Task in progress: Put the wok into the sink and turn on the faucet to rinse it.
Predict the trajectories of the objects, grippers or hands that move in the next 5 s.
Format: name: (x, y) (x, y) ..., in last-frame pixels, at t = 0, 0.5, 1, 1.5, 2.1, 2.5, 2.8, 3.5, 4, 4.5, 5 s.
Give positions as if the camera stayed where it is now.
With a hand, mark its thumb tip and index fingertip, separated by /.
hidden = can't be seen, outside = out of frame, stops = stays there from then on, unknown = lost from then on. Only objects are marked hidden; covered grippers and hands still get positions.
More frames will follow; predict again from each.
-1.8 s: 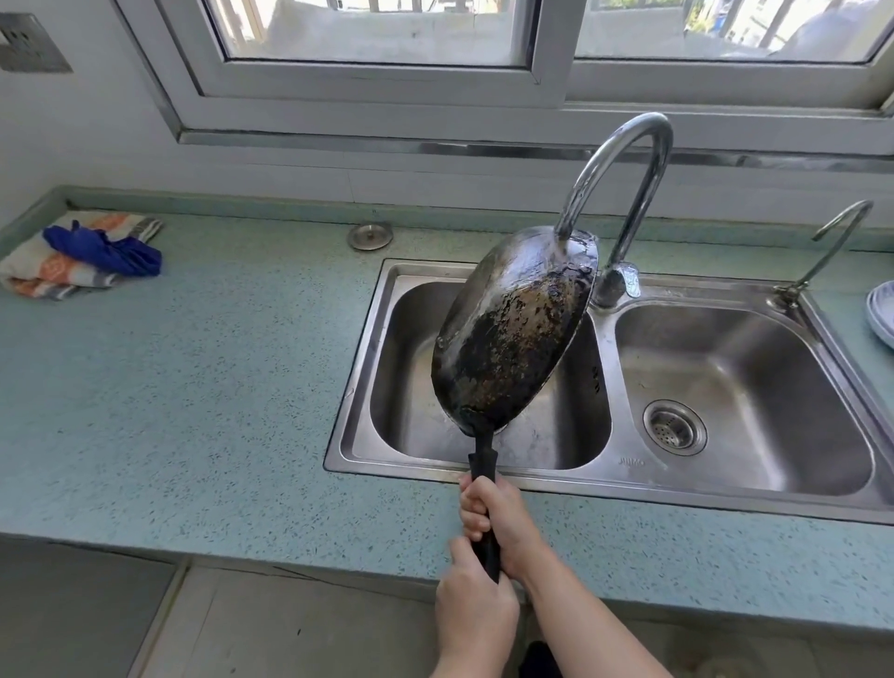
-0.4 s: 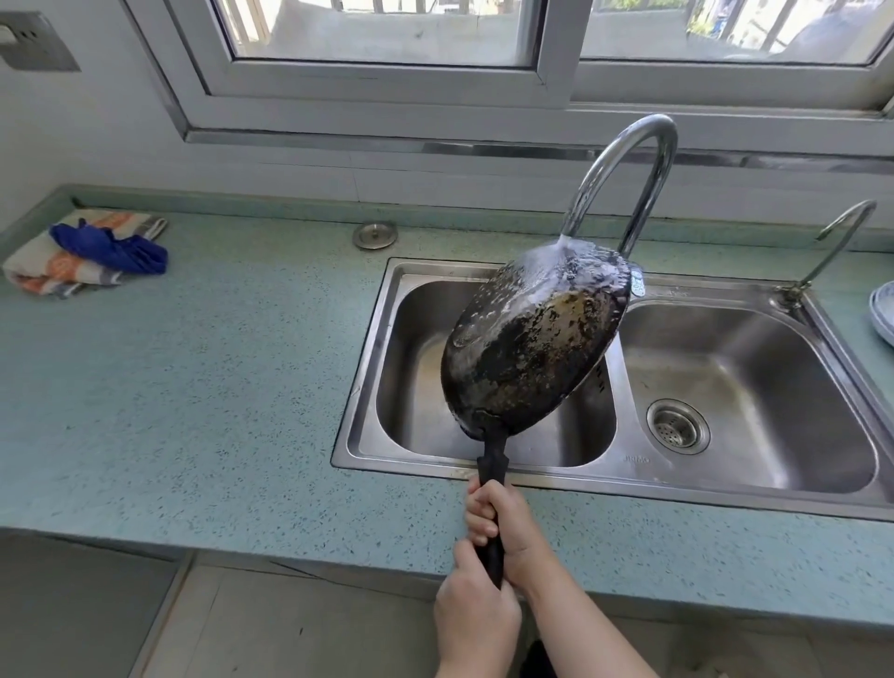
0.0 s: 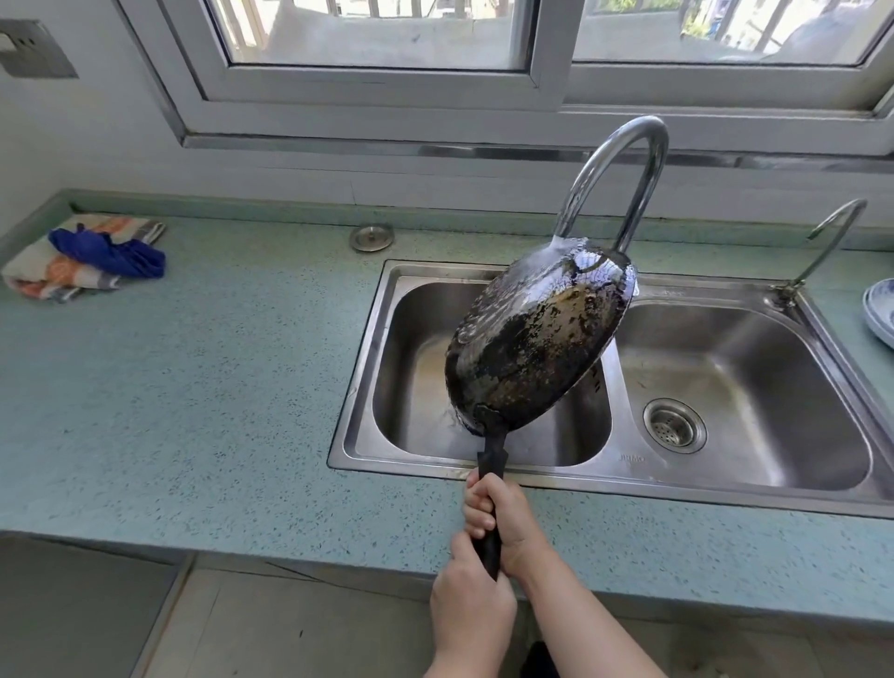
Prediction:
black wok with long handle: (536, 338) (536, 336) (529, 336) (532, 334) (536, 334) (537, 334) (538, 333) (519, 346) (502, 350) (516, 339) (508, 361)
left hand: (493, 563)/(471, 539) (498, 560)/(482, 547) (496, 561)/(485, 545) (493, 559)/(479, 545) (495, 558)/(481, 545) (498, 558)/(485, 549) (506, 559)/(494, 549) (524, 587)/(514, 589) (535, 585)/(521, 590) (563, 569)/(550, 554) (547, 573)/(533, 572)
right hand: (468, 492)/(469, 485) (477, 495)/(477, 486) (473, 496)/(473, 487) (470, 492)/(471, 486) (475, 493)/(475, 482) (477, 494)/(478, 483) (484, 494)/(482, 485) (494, 516)/(500, 517) (496, 505)/(502, 512) (505, 476)/(520, 493) (495, 496)/(517, 507)

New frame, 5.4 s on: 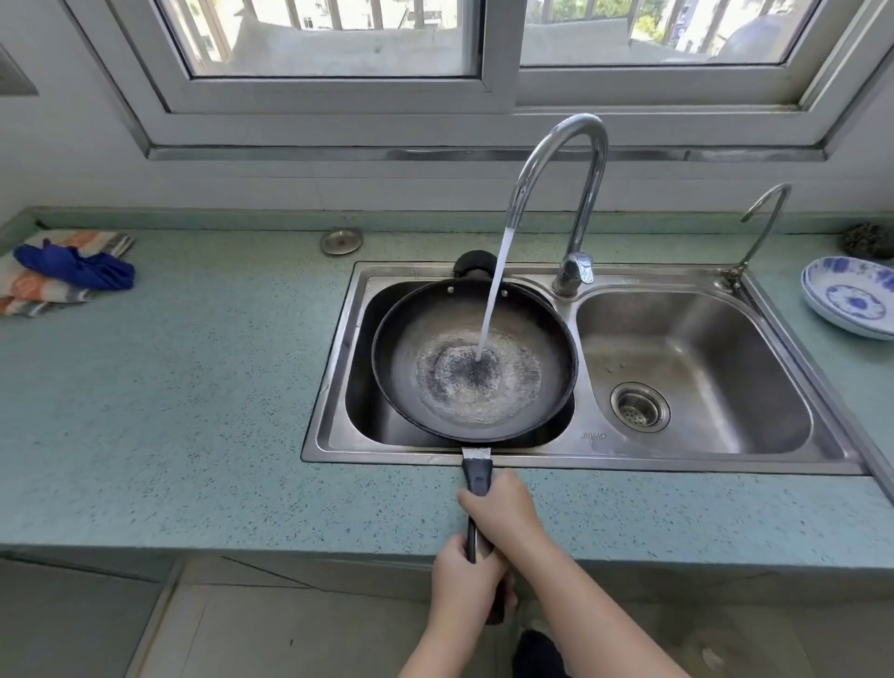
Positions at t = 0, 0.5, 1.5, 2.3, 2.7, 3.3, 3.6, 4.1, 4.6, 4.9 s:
left hand: (509, 546)/(493, 559) (491, 535)/(477, 538) (566, 405)/(545, 365) (571, 390)/(552, 352) (556, 406)/(536, 366) (517, 444)/(496, 403) (499, 473)/(466, 431) (510, 543)/(472, 503) (509, 539)/(497, 497) (489, 563)/(481, 501)
right hand: (462, 489)/(482, 492) (466, 496)/(483, 488) (605, 340)/(609, 306) (581, 327)/(578, 298) (576, 354)/(580, 332) (556, 399)/(562, 363) (529, 450)/(536, 408) (500, 506)/(507, 474) (477, 498)/(482, 495) (468, 495)/(467, 503)

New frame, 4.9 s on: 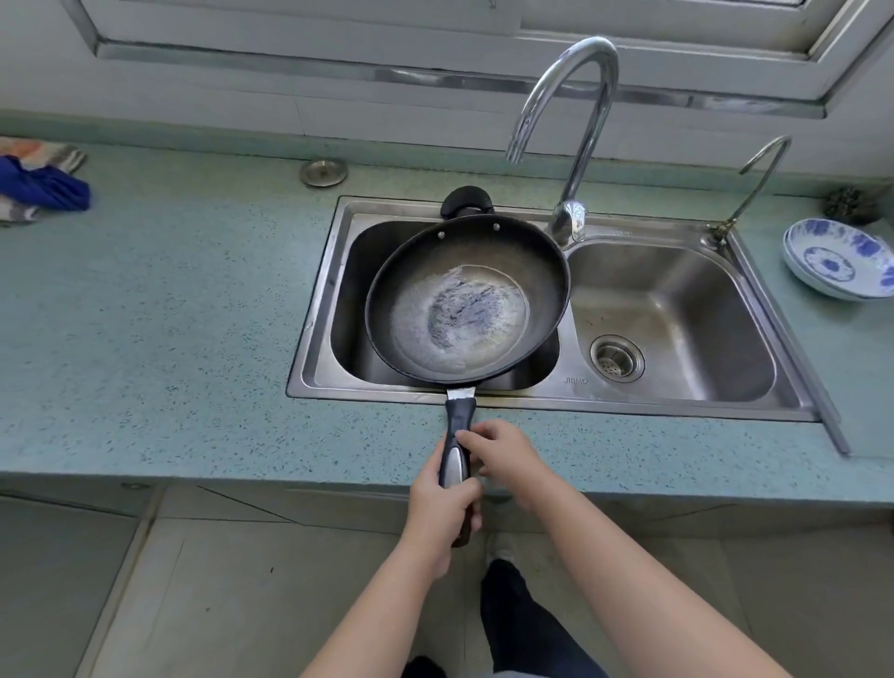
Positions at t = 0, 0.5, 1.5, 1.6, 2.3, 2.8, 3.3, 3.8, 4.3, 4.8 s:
black wok with long handle: (468, 301) (470, 292) (466, 289) (466, 287) (474, 273) stops
left hand: (475, 491)/(469, 435) (458, 492)/(456, 444) (427, 465)/(418, 449) (428, 468)/(427, 451) (445, 467)/(451, 448) (447, 473)/(453, 455) stops
right hand: (456, 430)/(454, 438) (447, 413)/(434, 425) (425, 409)/(411, 425) (426, 407)/(414, 424) (436, 398)/(430, 415) (434, 401)/(431, 418) (427, 401)/(430, 417) stops

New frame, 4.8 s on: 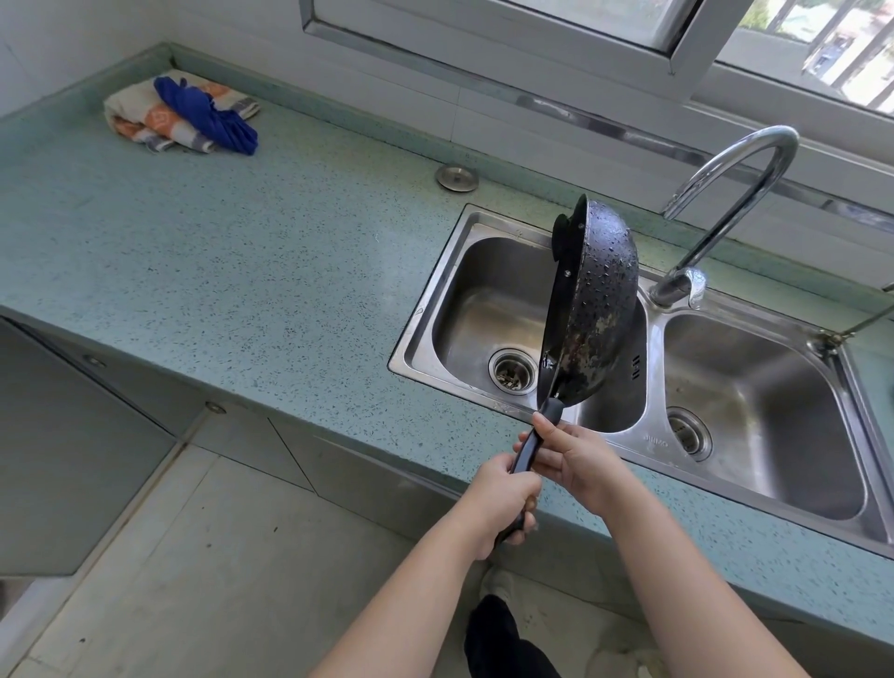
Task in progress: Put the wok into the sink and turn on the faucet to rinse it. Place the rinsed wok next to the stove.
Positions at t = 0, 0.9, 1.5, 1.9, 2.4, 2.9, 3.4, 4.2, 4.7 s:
black wok with long handle: (588, 303) (590, 304) (591, 320) (594, 339) (594, 341) (610, 342) (615, 346) (421, 331) outside
left hand: (533, 486)/(543, 474) (530, 489)/(541, 478) (545, 484)/(542, 457) (565, 503)/(555, 475) (592, 523)/(573, 482) (592, 511)/(563, 463) (605, 514)/(571, 455) (468, 561)/(413, 501) outside
right hand: (529, 416)/(525, 429) (527, 415)/(525, 429) (535, 433)/(527, 439) (544, 442)/(525, 451) (552, 466)/(544, 466) (542, 455)/(540, 459) (548, 442)/(556, 456) (398, 482)/(411, 501) outside

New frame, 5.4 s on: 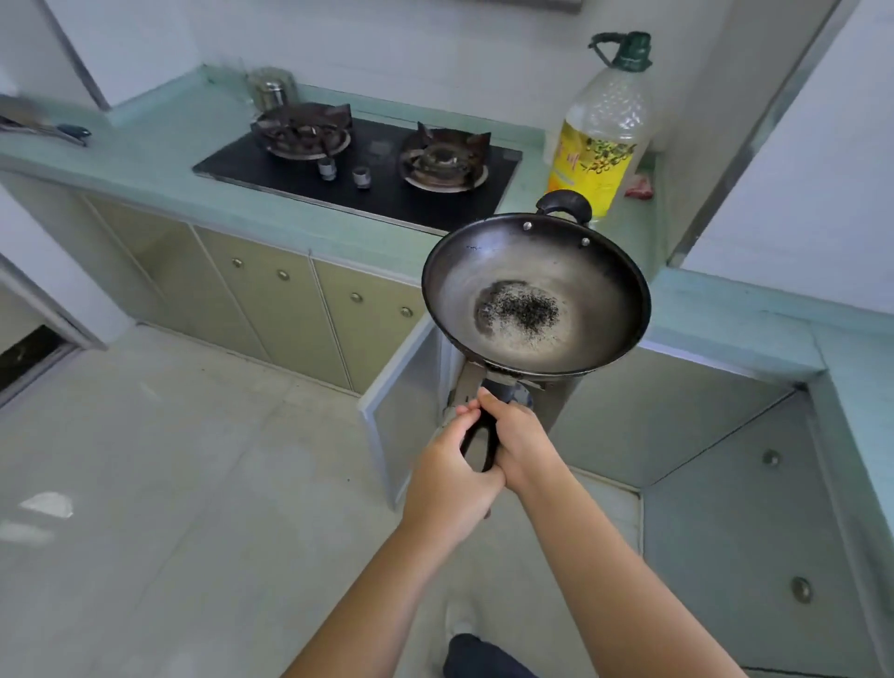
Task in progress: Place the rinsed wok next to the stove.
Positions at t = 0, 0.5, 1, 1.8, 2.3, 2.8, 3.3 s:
black wok with long handle: (536, 295) (376, 212) (182, 164) (79, 91) (89, 71) (111, 69) (114, 68)
left hand: (502, 456)/(486, 390) (384, 339)/(359, 299) (187, 279)/(172, 246) (81, 178)/(72, 157) (81, 141)/(80, 127) (88, 131)/(95, 119) (91, 128)/(97, 117)
right hand: (474, 388)/(472, 405) (350, 304)/(350, 313) (177, 251)/(167, 258) (79, 164)/(67, 166) (83, 134)/(73, 135) (96, 120)/(83, 120) (98, 119)/(90, 123)

